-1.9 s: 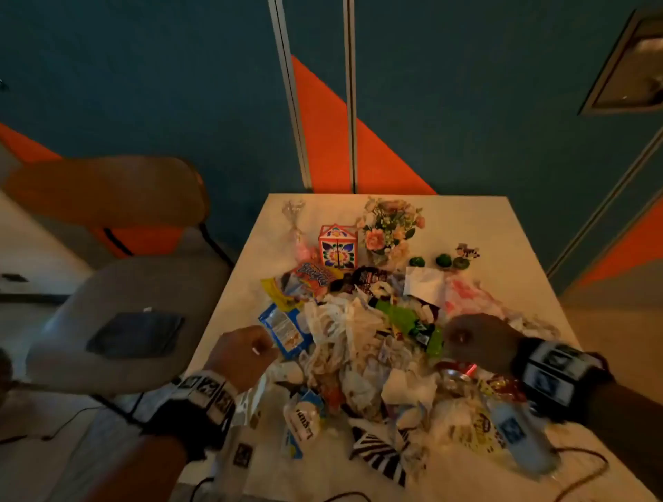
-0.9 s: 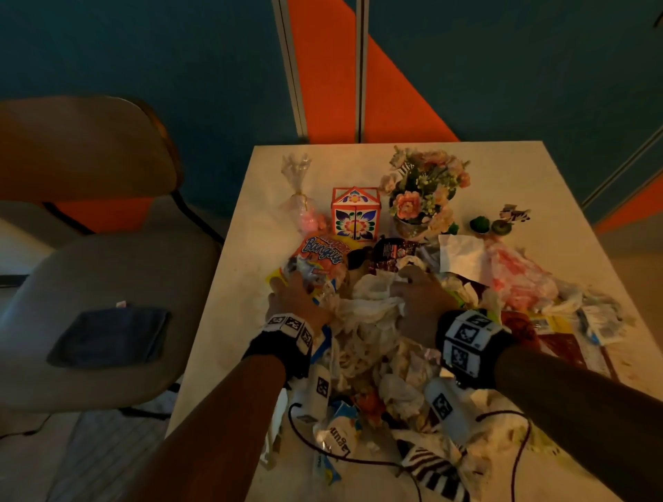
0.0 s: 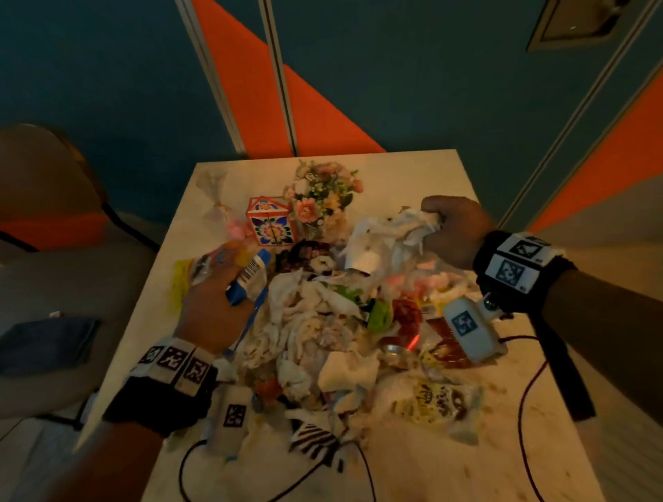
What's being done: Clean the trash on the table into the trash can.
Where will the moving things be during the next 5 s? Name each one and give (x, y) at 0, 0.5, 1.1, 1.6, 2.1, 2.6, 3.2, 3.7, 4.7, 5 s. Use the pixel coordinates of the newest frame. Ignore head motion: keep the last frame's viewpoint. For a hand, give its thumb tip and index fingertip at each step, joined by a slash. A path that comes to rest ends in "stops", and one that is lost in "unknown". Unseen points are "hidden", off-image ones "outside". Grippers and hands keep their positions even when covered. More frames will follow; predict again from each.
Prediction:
blue and white wrapper: (250, 282) (558, 294) (561, 340) (564, 354) hidden hidden hidden hidden hidden hidden
crumpled white tissue: (392, 238) (653, 270) (625, 351) (600, 348) (567, 363) stops
green plastic bottle: (368, 308) (368, 308) (368, 308) (368, 308) (368, 308) (368, 308) (377, 315) (376, 313) (512, 198) (631, 251)
crushed shiny red can: (404, 326) (404, 326) (404, 326) (404, 326) (404, 326) (404, 326) (407, 338) (409, 348) (562, 272) outside
left hand: (250, 295)/(250, 257) (549, 305)/(548, 299) (572, 361)/(545, 345) (557, 351)/(517, 325) (600, 289)/(590, 285) (392, 275)/(384, 276) (360, 332)/(374, 284) (365, 320)/(375, 292) (508, 212)/(497, 201) (646, 263)/(604, 244)
right hand: (423, 237)/(421, 203) (655, 276)/(637, 258) (629, 360)/(619, 340) (598, 363)/(589, 343) (576, 334)/(573, 323) (494, 294)/(485, 285) (381, 346)/(391, 291) (397, 327)/(401, 311) (554, 280)/(554, 251) outside

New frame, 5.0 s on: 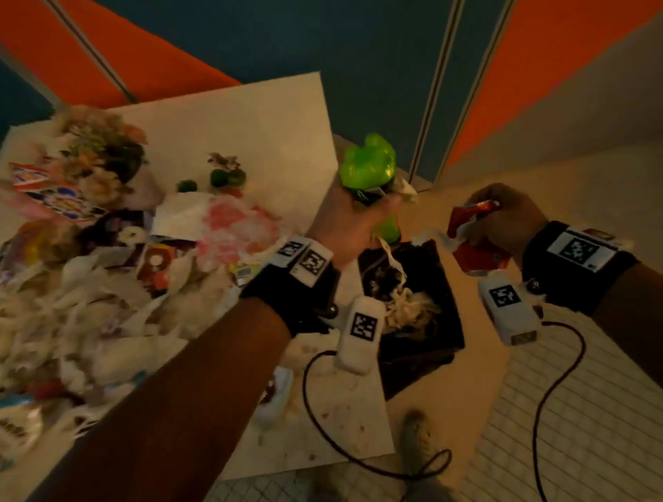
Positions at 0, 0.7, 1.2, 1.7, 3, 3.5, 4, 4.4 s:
green plastic bottle: (371, 181) (421, 297) (418, 311) hidden hidden hidden hidden hidden
crushed shiny red can: (477, 238) (476, 292) (401, 288) hidden hidden hidden hidden hidden
wad of white tissue and paper: hidden hidden hidden (115, 354) (84, 290) outside outside (84, 175)
flattened white and blue paper cup: hidden hidden hidden hidden (116, 400) (76, 287) (170, 239) (275, 199)
left hand: (406, 193)/(386, 173) (417, 281)/(392, 281) (360, 213)/(355, 213) (102, 278)/(89, 281) (55, 312)/(51, 284) outside outside (30, 172)/outside
right hand: (466, 240)/(468, 212) (468, 290)/(469, 273) (422, 262)/(421, 256) (247, 284)/(242, 271) (143, 382)/(146, 363) (149, 286)/(134, 277) (237, 252)/(228, 240) (319, 217)/(314, 204)

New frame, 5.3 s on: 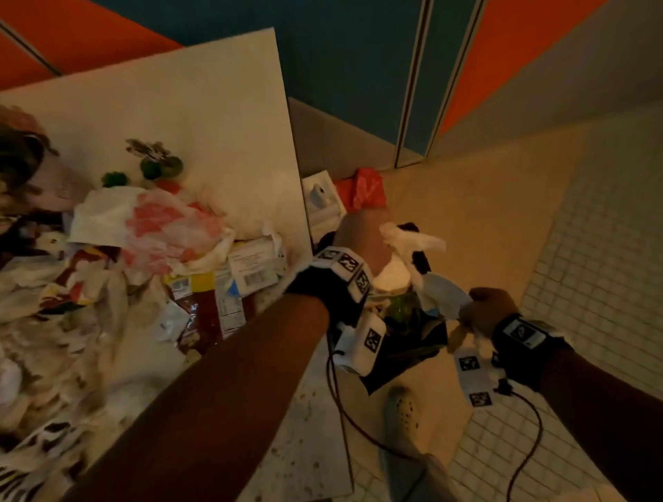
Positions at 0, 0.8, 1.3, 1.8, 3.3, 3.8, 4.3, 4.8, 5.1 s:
wad of white tissue and paper: (402, 257) (386, 312) (386, 312) (386, 312) (386, 312) (386, 312) (386, 312) hidden hidden
flattened white and blue paper cup: (445, 296) (411, 270) (378, 290) (378, 290) (378, 290) (378, 290) (378, 290) hidden hidden
red and white plastic bag: (172, 232) (172, 232) (172, 232) (176, 227) (69, 289) outside (289, 88) (421, 247) (406, 277)
white and blue barcode package: (256, 265) (256, 265) (256, 265) (236, 268) (228, 244) (218, 221) (409, 247) (513, 313) (502, 305)
left hand: (381, 237)/(386, 228) (375, 196)/(376, 191) (106, 208)/(97, 213) (161, 269)/(167, 241) (10, 288)/(9, 291) outside (244, 85)/(240, 87) (387, 243)/(394, 241) (401, 252)/(386, 265)
right hand: (467, 315)/(468, 311) (434, 285)/(438, 281) (334, 239)/(344, 237) (214, 314)/(227, 236) (219, 297)/(210, 257) (235, 246)/(217, 221) (411, 267)/(409, 249) (501, 324)/(490, 300) (494, 321)/(500, 306)

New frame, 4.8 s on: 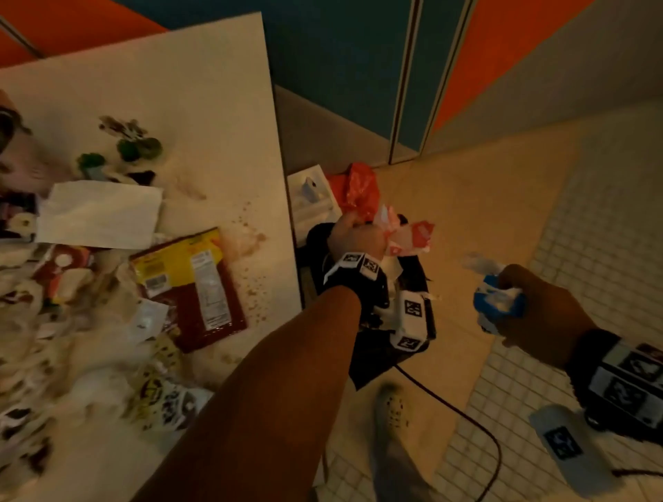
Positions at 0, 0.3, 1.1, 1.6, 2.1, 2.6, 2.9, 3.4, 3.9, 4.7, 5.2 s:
red and white plastic bag: (404, 233) (392, 266) (352, 299) (352, 299) (352, 299) (352, 299) (352, 299) (352, 299) (352, 299) hidden hidden
white and blue barcode package: (495, 299) (485, 291) (383, 275) hidden hidden hidden hidden hidden (340, 307) hidden hidden
yellow and white snack wrapper: (168, 402) (168, 402) (168, 402) (168, 402) (173, 407) (151, 393) (20, 359) outside (330, 195) (393, 294) hidden
dark red and yellow packet: (191, 289) (191, 289) (191, 289) (191, 289) (172, 299) (168, 319) (156, 296) (225, 246) (432, 284) (485, 352) (375, 296)
left hand: (371, 229)/(377, 227) (387, 241)/(372, 255) (308, 144)/(308, 144) (69, 386)/(71, 316) (166, 436)/(127, 360) (129, 402)/(110, 398) (23, 371)/(17, 332) outside (321, 214)/(321, 213) (401, 284)/(362, 263) (322, 117)/(318, 118)
right hand: (484, 310)/(473, 286) (477, 308)/(483, 292) (389, 281)/(390, 249) (176, 323)/(151, 248) (183, 325)/(142, 246) (171, 288)/(133, 285) (168, 261)/(135, 267) (259, 219)/(244, 213) (455, 282)/(461, 278) (500, 347)/(506, 340) (400, 287)/(412, 252)

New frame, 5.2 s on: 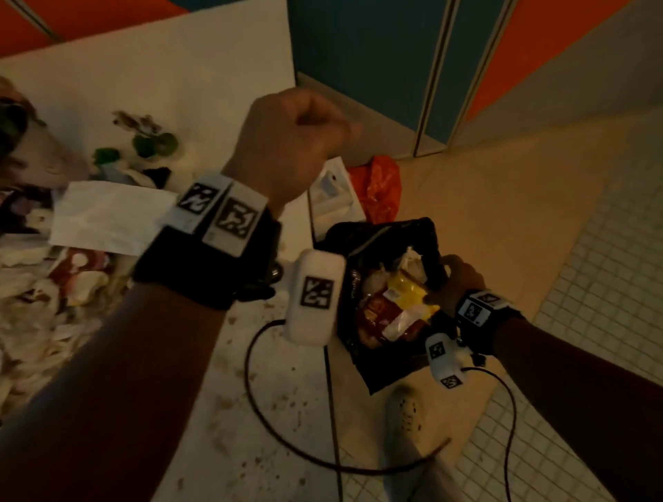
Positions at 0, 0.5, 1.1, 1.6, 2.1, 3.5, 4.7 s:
dark red and yellow packet: (396, 306) (403, 289) stops
bunch of shredded tissue: hidden hidden (9, 338) (22, 350) outside (16, 260) (407, 270)
red printed carton piece: (79, 271) (79, 271) (79, 271) (73, 276) (89, 260) (281, 239) (499, 310)
left hand: (354, 122)/(349, 122) (3, 209)/(0, 208) outside (5, 365)/(21, 333) outside outside (411, 288)/(395, 270)
right hand: (424, 300)/(439, 262) (222, 245)/(224, 204) (54, 373)/(42, 290) (61, 350)/(67, 329) (66, 308)/(81, 291) (283, 244)/(274, 267) (519, 312)/(524, 324)

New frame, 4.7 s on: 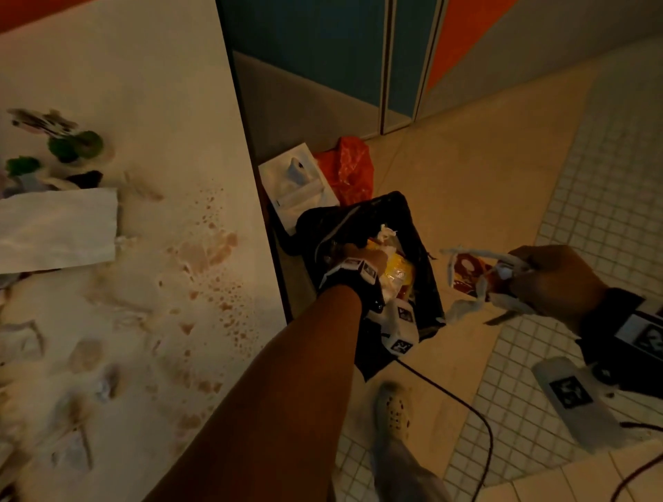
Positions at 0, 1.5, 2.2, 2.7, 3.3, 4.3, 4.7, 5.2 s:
bunch of shredded tissue: (381, 248) hidden hidden hidden hidden (353, 311) (353, 311) hidden
red printed carton piece: (477, 275) hidden hidden hidden hidden (389, 255) stops
flat white napkin: (57, 230) (59, 228) (67, 191) outside outside outside (245, 78) hidden
twisted paper scraps: hidden hidden (82, 286) (64, 255) (32, 239) outside (378, 237) hidden
black strip of wrapper: (84, 179) (84, 179) (84, 179) (84, 179) (80, 200) (153, 310) (252, 284) (252, 284)
left hand: (388, 266)/(369, 250) outside outside outside outside outside (207, 202)/(189, 151) unknown
right hand: (497, 274)/(504, 285) (39, 297)/(51, 236) (62, 339)/(90, 264) (60, 265)/(66, 260) (51, 250)/(48, 251) outside (413, 217)/(418, 209) (422, 295)/(419, 291)

